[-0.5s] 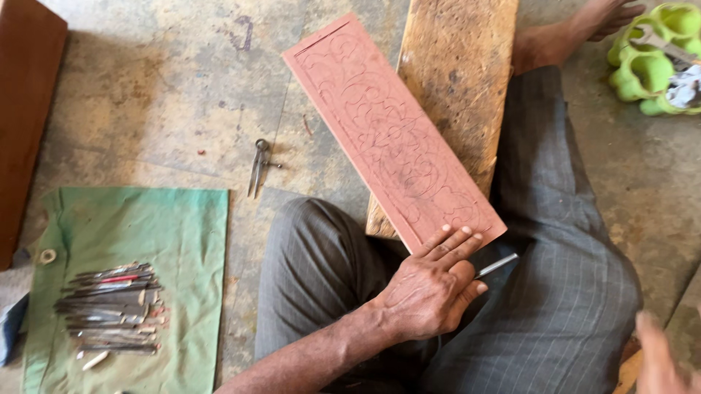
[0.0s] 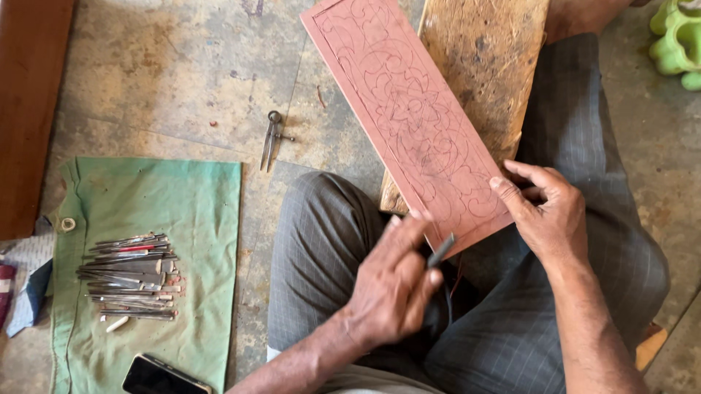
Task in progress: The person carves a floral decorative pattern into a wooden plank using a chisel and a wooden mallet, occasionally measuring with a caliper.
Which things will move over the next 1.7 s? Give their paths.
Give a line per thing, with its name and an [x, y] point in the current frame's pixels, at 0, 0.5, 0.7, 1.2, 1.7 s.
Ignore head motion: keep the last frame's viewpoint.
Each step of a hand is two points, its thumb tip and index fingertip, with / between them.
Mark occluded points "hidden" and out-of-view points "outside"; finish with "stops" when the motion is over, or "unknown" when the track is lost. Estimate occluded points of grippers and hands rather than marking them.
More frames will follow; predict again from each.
pink wooden plank with floral pattern: [407, 115] [411, 121] [408, 122] [406, 122] [467, 117]
thin steel chisel: [438, 254] [444, 251] [433, 280] [442, 306] [398, 160]
left hand: [438, 273]/[415, 277] [427, 267]/[403, 263] [422, 289]/[403, 277] [443, 327]/[442, 293] [404, 183]/[387, 157]
right hand: [493, 185]/[510, 161] [501, 188]/[511, 181] [500, 186]/[509, 181] [501, 189]/[509, 184] [459, 254]/[458, 241]

